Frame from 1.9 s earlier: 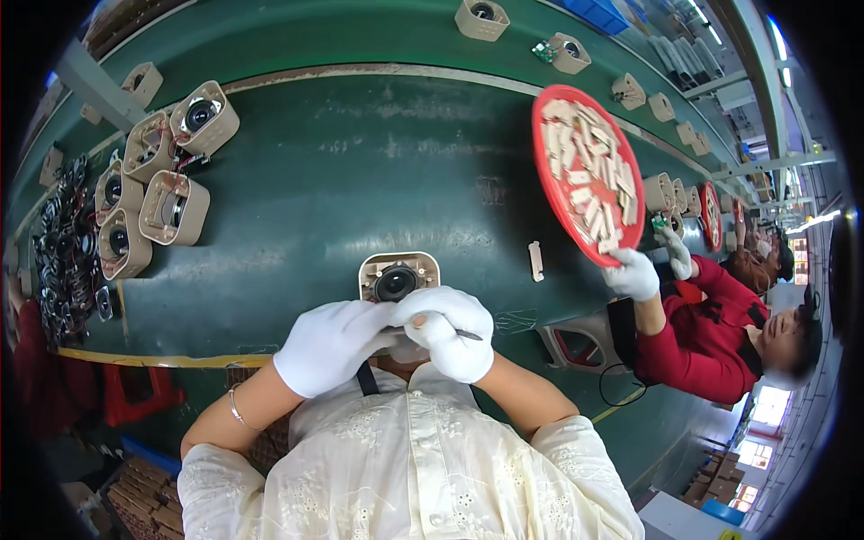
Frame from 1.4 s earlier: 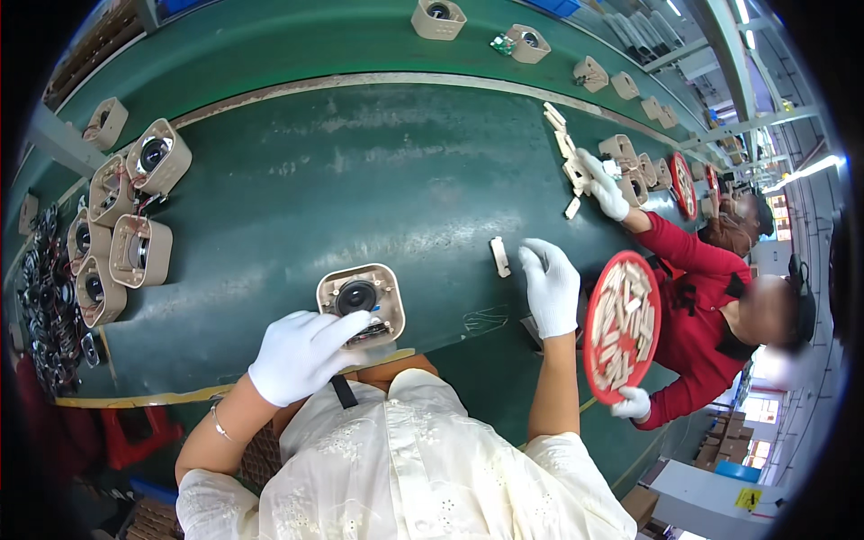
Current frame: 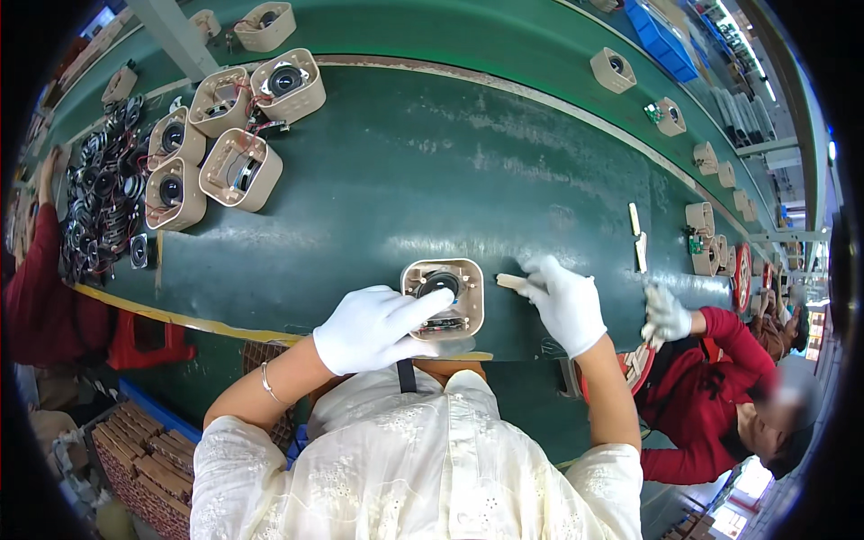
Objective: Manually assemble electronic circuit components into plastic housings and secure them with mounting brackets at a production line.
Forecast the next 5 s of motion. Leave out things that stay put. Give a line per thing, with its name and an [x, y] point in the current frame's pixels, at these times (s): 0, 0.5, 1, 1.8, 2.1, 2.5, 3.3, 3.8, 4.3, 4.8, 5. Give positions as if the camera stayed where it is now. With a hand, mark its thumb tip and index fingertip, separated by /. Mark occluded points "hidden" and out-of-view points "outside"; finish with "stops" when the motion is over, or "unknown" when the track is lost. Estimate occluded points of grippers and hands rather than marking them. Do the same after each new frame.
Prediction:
beige plastic speaker housing: [443, 297] [412, 305] [370, 331] [556, 60] stops
beige plastic speaker housing: [288, 86] [288, 86] [288, 86] [288, 86] [342, 95] [477, 299] [468, 307] [459, 308] [453, 308] [468, 300] [467, 298]
beige plastic mounting bracket: [513, 282] [439, 328] hidden hidden hidden hidden hidden hidden hidden hidden hidden
thin metal tool: hidden [460, 322] hidden hidden [575, 310] [541, 292] [508, 353] [485, 391] [476, 373] hidden hidden
small green circuit board: hidden hidden hidden hidden hidden hidden [420, 276] [431, 317] [443, 338] hidden hidden
left hand: [431, 352]/[447, 293] [437, 347]/[448, 287] [433, 341]/[440, 331] [428, 83]/[416, 64] [374, 135]/[380, 130] [435, 281]/[449, 261] [407, 268]/[450, 271] [417, 333]/[419, 313] [440, 355]/[452, 330] [435, 334]/[462, 308] [451, 344]/[478, 297]
right hand: [524, 287]/[534, 276] [467, 322]/[455, 316] [457, 326]/[441, 305] [541, 293]/[533, 276] [548, 283]/[539, 266] [517, 264]/[514, 242] [494, 266]/[490, 242] [486, 365]/[471, 345] [477, 356]/[468, 345] [477, 346]/[472, 336] [480, 345]/[472, 340]

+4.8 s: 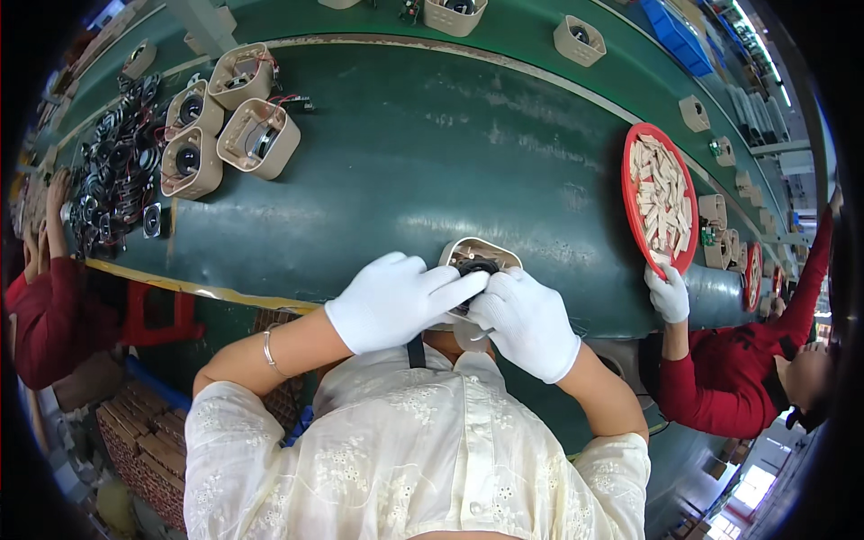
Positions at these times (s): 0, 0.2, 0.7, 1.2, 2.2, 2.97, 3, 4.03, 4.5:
beige plastic speaker housing: [479, 274] [477, 272] [483, 277] [477, 271] [469, 273] [483, 257] [475, 255] [440, 267] [435, 260]
beige plastic mounting bracket: hidden hidden hidden hidden hidden hidden hidden [548, 270] [452, 302]
thin metal tool: hidden hidden hidden [550, 323] hidden hidden hidden hidden [478, 297]
left hand: [444, 309]/[473, 283] [460, 320]/[489, 273] [457, 319]/[482, 303] [449, 324]/[471, 302] [467, 320]/[488, 284] [475, 303]/[480, 288] [473, 301]/[478, 286] [446, 325]/[460, 264] [446, 319]/[462, 264]
right hand: [486, 323]/[482, 312] [489, 322]/[482, 316] [555, 294]/[544, 296] [522, 298]/[494, 292] [601, 162]/[608, 168] [546, 232]/[544, 206] [541, 238]/[540, 208] [552, 276]/[556, 271] [476, 297]/[463, 289]

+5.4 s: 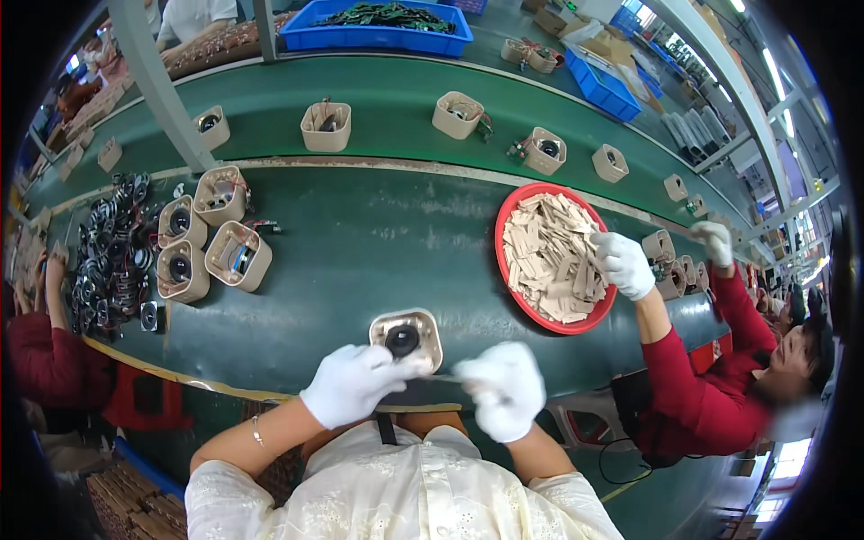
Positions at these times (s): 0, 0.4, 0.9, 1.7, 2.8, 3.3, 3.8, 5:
beige plastic speaker housing: [406, 340] [461, 173] stops
beige plastic speaker housing: [325, 126] [341, 119] [388, 272] [427, 369] stops
thin metal tool: [443, 378] [518, 353] [528, 351] [464, 348] [494, 418] [437, 428] [431, 404] [461, 384]
left hand: [396, 387]/[411, 373] [367, 138]/[360, 123] [416, 310]/[411, 305] [422, 390]/[436, 373] [410, 406]/[412, 392] [412, 408]/[425, 372] [401, 406]/[420, 393] [408, 411]/[423, 391]
right hand: [471, 380]/[455, 368] [492, 330]/[483, 317] [498, 328]/[491, 310] [447, 325]/[438, 303] [447, 425]/[465, 393] [441, 413]/[439, 399] [448, 398]/[444, 391] [449, 396]/[440, 388]

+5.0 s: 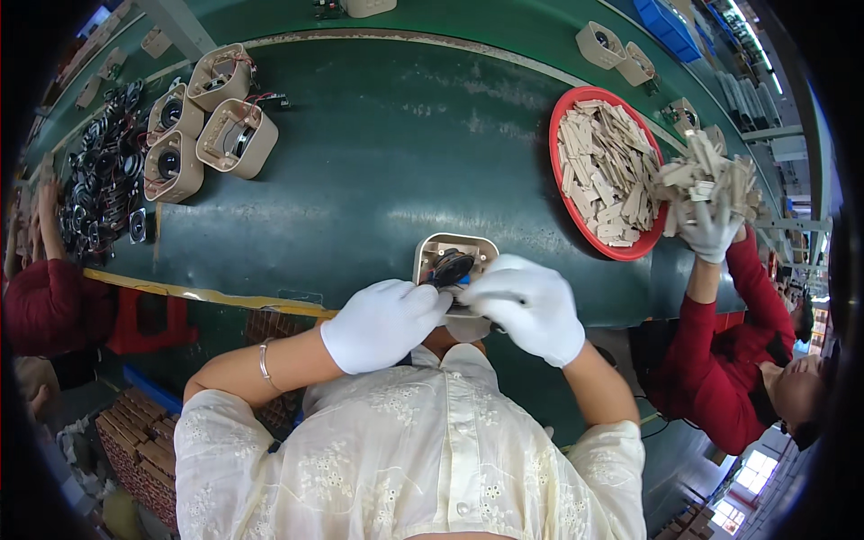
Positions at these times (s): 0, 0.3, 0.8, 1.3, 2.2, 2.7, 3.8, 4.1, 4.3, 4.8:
beige plastic speaker housing: [455, 271] [459, 268] [459, 268] [460, 268] [435, 262] [429, 261] [436, 240] stops
thin metal tool: [494, 296] [513, 301] [549, 311] [550, 316] hidden hidden hidden hidden hidden hidden
left hand: [424, 324]/[445, 300] [431, 325]/[455, 294] [435, 326]/[458, 295] [437, 324]/[468, 275] [425, 316]/[446, 273] [424, 318]/[438, 264] [440, 300]/[442, 292] [450, 304]/[435, 301] [442, 301]/[441, 294] [439, 301]/[434, 296]
right hand: [479, 310]/[468, 299] [568, 280]/[522, 265] [525, 291]/[490, 289] [507, 289]/[481, 290] [598, 181]/[603, 178] [522, 250]/[522, 234] [453, 273]/[436, 263] [464, 277]/[452, 268] [465, 282]/[453, 276] [469, 282]/[460, 275]

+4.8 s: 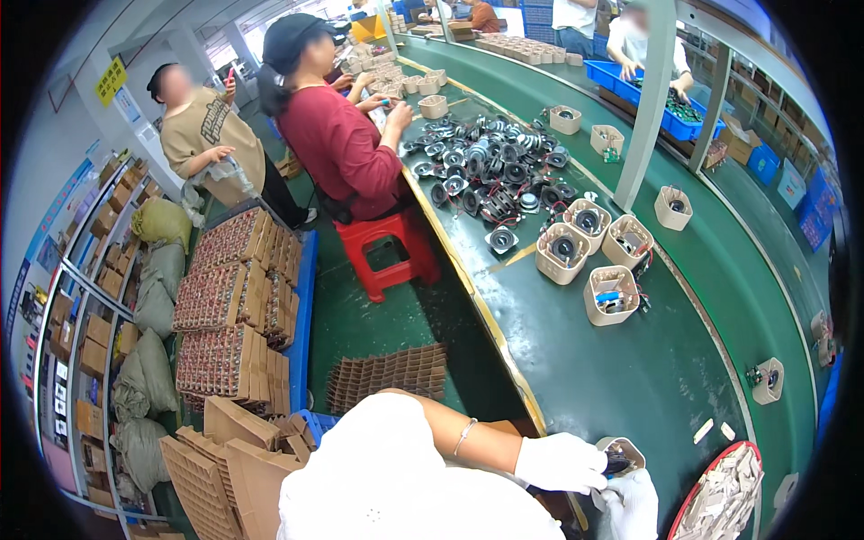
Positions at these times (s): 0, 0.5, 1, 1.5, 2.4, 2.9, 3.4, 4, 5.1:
beige plastic speaker housing: [620, 460] [620, 461] [615, 458] [626, 462] [623, 460] [623, 455] [640, 463] [648, 459] [651, 466]
beige plastic mounting bracket: hidden hidden hidden [628, 485] hidden hidden hidden hidden [604, 477]
left hand: [591, 488]/[590, 484] [582, 493]/[619, 476] [573, 485]/[578, 482] [571, 485]/[608, 476] [577, 485]/[590, 488] [556, 479]/[575, 479] [562, 477]/[580, 476] [587, 482]/[597, 480] [586, 479]/[609, 483]
right hand: [608, 495]/[609, 487] [603, 496]/[606, 487] [617, 496]/[620, 493] [624, 494]/[633, 489] [599, 493]/[602, 482] [574, 497]/[582, 475] [582, 494]/[590, 474] [604, 492]/[613, 478] [659, 498]/[663, 484]

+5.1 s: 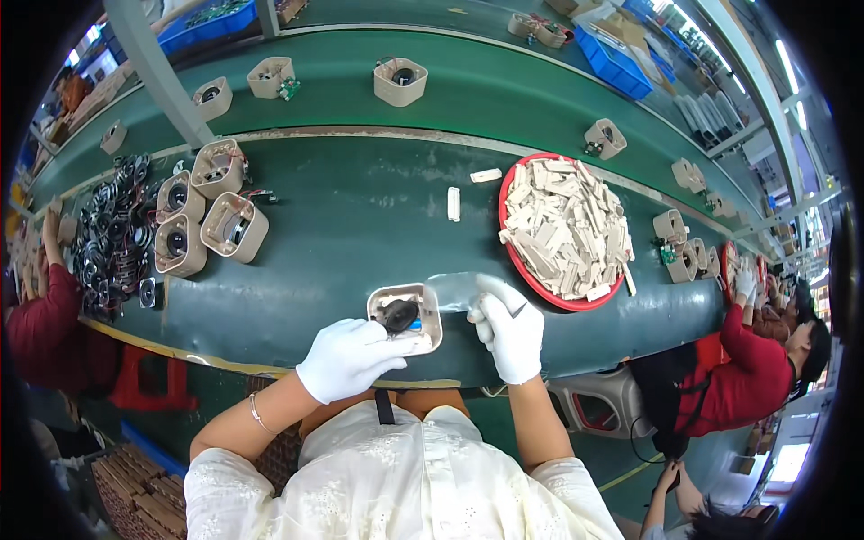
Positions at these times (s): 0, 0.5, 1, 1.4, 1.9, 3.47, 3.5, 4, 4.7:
beige plastic speaker housing: [404, 319] [370, 100] [409, 80] stops
beige plastic speaker housing: [271, 77] [271, 77] [297, 73] [410, 180] [396, 364] [377, 325] [380, 324] [401, 323] [400, 325]
thin metal tool: [517, 309] [515, 313] [513, 316] [537, 317] hidden hidden hidden [426, 371] [428, 365]
left hand: [399, 363]/[419, 345] [370, 135]/[375, 101] [305, 83]/[303, 79] [372, 211]/[385, 204] [401, 351]/[436, 348] [407, 356]/[389, 349] [409, 359]/[390, 349] [386, 363]/[408, 348] [396, 376]/[411, 364]
right hand: [486, 297]/[477, 280] [485, 304]/[475, 286] [489, 310]/[476, 297] [505, 305]/[494, 286] [470, 268]/[453, 249] [428, 373]/[428, 344] [431, 367]/[432, 338] [436, 358]/[434, 352] [435, 357]/[432, 353]

